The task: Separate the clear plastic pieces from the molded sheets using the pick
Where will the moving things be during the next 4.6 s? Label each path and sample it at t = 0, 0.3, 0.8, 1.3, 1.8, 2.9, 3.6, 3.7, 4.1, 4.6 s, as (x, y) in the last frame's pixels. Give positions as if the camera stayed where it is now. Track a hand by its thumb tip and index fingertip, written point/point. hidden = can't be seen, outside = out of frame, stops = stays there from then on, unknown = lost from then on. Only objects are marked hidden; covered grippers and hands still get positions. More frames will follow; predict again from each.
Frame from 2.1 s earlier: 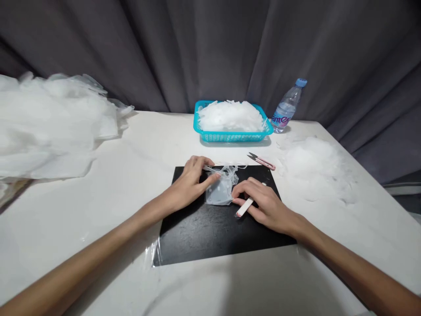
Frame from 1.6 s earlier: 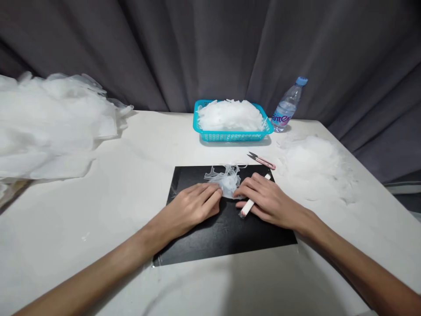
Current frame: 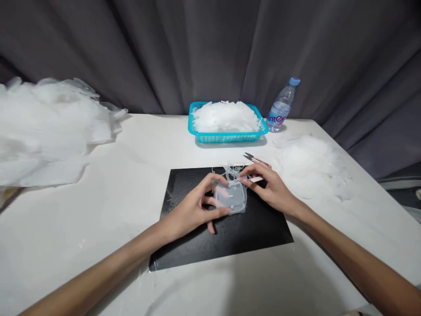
white flat-handled pick: (255, 179) (253, 186) (245, 197) (249, 191) (263, 172) (277, 183) (255, 172) (239, 176) (210, 176) (244, 174)
clear plastic piece with stringy trim: (230, 193) (232, 199) (211, 216) (222, 207) (227, 193) (245, 212) (255, 210) (253, 211) (237, 198) (232, 201)
left hand: (233, 207)/(225, 184) (227, 196)/(217, 198) (212, 201)/(207, 207) (216, 204)/(208, 209) (225, 198)/(223, 204) (241, 200)/(236, 192) (269, 225)/(264, 244) (281, 235)/(275, 255) (272, 223)/(263, 212) (282, 266)/(270, 292)
right hand: (244, 180)/(242, 178) (244, 185)/(240, 178) (237, 208)/(226, 196) (241, 194)/(246, 193) (265, 176)/(257, 165) (258, 182)/(258, 189) (249, 177)/(247, 175) (238, 179)/(232, 180) (207, 171)/(203, 174) (238, 181)/(240, 181)

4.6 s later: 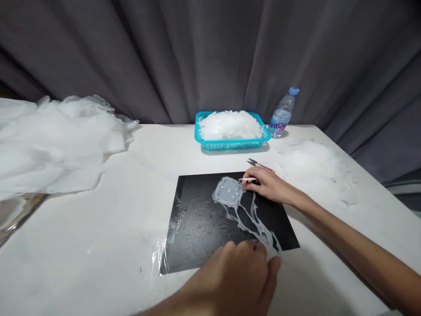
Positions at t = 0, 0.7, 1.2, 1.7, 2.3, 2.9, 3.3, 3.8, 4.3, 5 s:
white flat-handled pick: (249, 179) (250, 185) (267, 180) (271, 178) (266, 190) (266, 191) (266, 195) (273, 189) (267, 193) (262, 208)
left hand: (289, 268)/(278, 295) (225, 202)/(232, 196) (228, 213)/(238, 198) (230, 221)/(239, 199) (234, 227)/(239, 198) (233, 228)/(240, 199) (234, 226)/(241, 198) (233, 224)/(241, 198) (233, 225)/(241, 198) (229, 193)/(219, 206)
right hand: (244, 186)/(246, 186) (241, 184)/(244, 186) (243, 180)/(243, 191) (247, 186)/(246, 186) (244, 199)/(243, 199) (245, 199)/(242, 200) (245, 199)/(240, 200) (250, 197)/(249, 199) (248, 198)/(245, 201) (240, 195)/(234, 187)

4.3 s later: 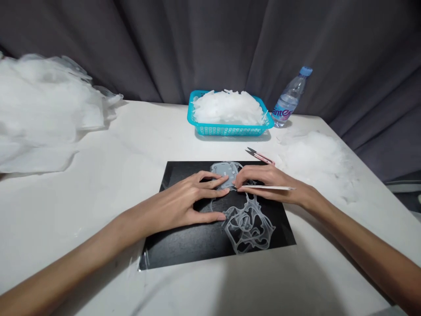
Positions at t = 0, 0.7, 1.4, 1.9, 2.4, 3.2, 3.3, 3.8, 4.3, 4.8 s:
white flat-handled pick: (264, 187) (258, 203) (261, 187) (281, 164) (305, 182) (249, 182) (248, 183) (241, 190) (244, 196) (247, 199)
clear plastic piece with stringy trim: (237, 198) (237, 200) (236, 197) (239, 187) (230, 193) (231, 187) stops
left hand: (223, 220)/(234, 190) (221, 185)/(209, 198) (218, 186)/(216, 195) (221, 169)/(208, 191) (218, 168)/(215, 176) (225, 172)/(223, 167) (227, 176)/(226, 170) (232, 184)/(231, 176) (229, 185)/(229, 180) (229, 187)/(228, 183)
right hand: (242, 191)/(239, 194) (234, 187)/(227, 178) (239, 172)/(229, 168) (248, 154)/(237, 158) (255, 169)/(238, 174) (230, 190)/(232, 181) (231, 187)/(233, 182) (233, 184)/(240, 188) (234, 184)/(239, 187) (234, 187)/(241, 190)

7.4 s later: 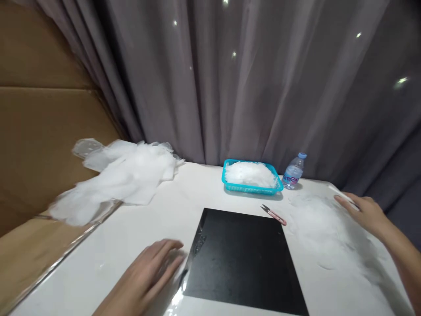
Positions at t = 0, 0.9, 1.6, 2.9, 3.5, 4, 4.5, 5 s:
white flat-handled pick: (345, 197) (294, 226) (282, 235) (239, 243) (236, 227) (257, 217) (239, 253) (236, 261)
clear molded plastic sheet: hidden (136, 181) (184, 214) (188, 224) (212, 243) (218, 240) (212, 242) (213, 241)
left hand: (180, 257)/(186, 247) (145, 196)/(149, 190) (214, 226)/(212, 220) (179, 201)/(174, 203) (194, 210)/(185, 212) (189, 217)/(181, 212) (192, 228)/(181, 224) (193, 215)/(188, 218)
right hand: (334, 196)/(332, 197) (296, 218)/(290, 216) (283, 224)/(280, 222) (249, 226)/(237, 233) (238, 227)/(241, 223) (261, 221)/(268, 223) (243, 252)/(243, 241) (251, 252)/(242, 243)

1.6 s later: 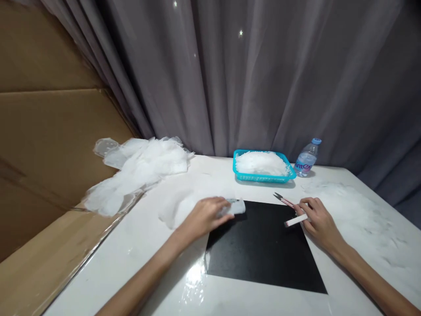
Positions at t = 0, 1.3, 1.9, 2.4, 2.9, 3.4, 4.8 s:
white flat-handled pick: (297, 219) (256, 226) (251, 212) (271, 204) (255, 236) (253, 243) (251, 314)
clear molded plastic sheet: (201, 202) (206, 210) (229, 227) (235, 225) (229, 227) (231, 225) (228, 241)
left hand: (230, 213)/(228, 207) (195, 190)/(191, 192) (210, 198)/(201, 200) (205, 205)/(197, 201) (209, 214)/(198, 211) (209, 203)/(204, 205) (203, 202)/(198, 193)
right hand: (298, 209)/(294, 208) (265, 211)/(254, 218) (253, 213)/(255, 209) (275, 207)/(282, 209) (259, 235)/(259, 226) (267, 235)/(258, 227) (256, 307)/(243, 300)

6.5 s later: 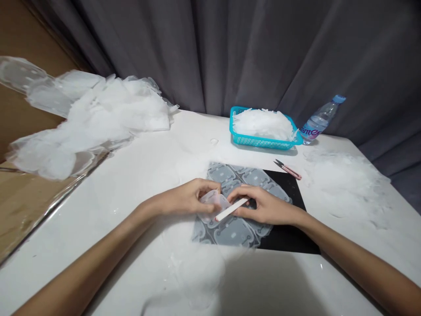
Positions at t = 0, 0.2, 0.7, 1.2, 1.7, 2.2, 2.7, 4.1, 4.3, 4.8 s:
white flat-handled pick: (232, 208) (231, 211) (228, 218) (230, 225) (245, 179) (275, 165) (281, 170) stops
left hand: (222, 212)/(212, 209) (221, 213)/(215, 204) (227, 208)/(220, 209) (230, 207)/(224, 208) (227, 212)/(224, 209) (215, 190)/(210, 198) (198, 175)/(186, 180) (214, 168)/(210, 169) (215, 168)/(210, 174) (216, 171)/(212, 173)
right hand: (233, 210)/(228, 205) (232, 218)/(228, 215) (236, 213)/(234, 215) (233, 215)/(236, 218) (250, 183)/(248, 184) (284, 170)/(288, 171) (217, 181)/(209, 173) (214, 169)/(213, 171) (214, 171)/(213, 172) (225, 168)/(220, 171)

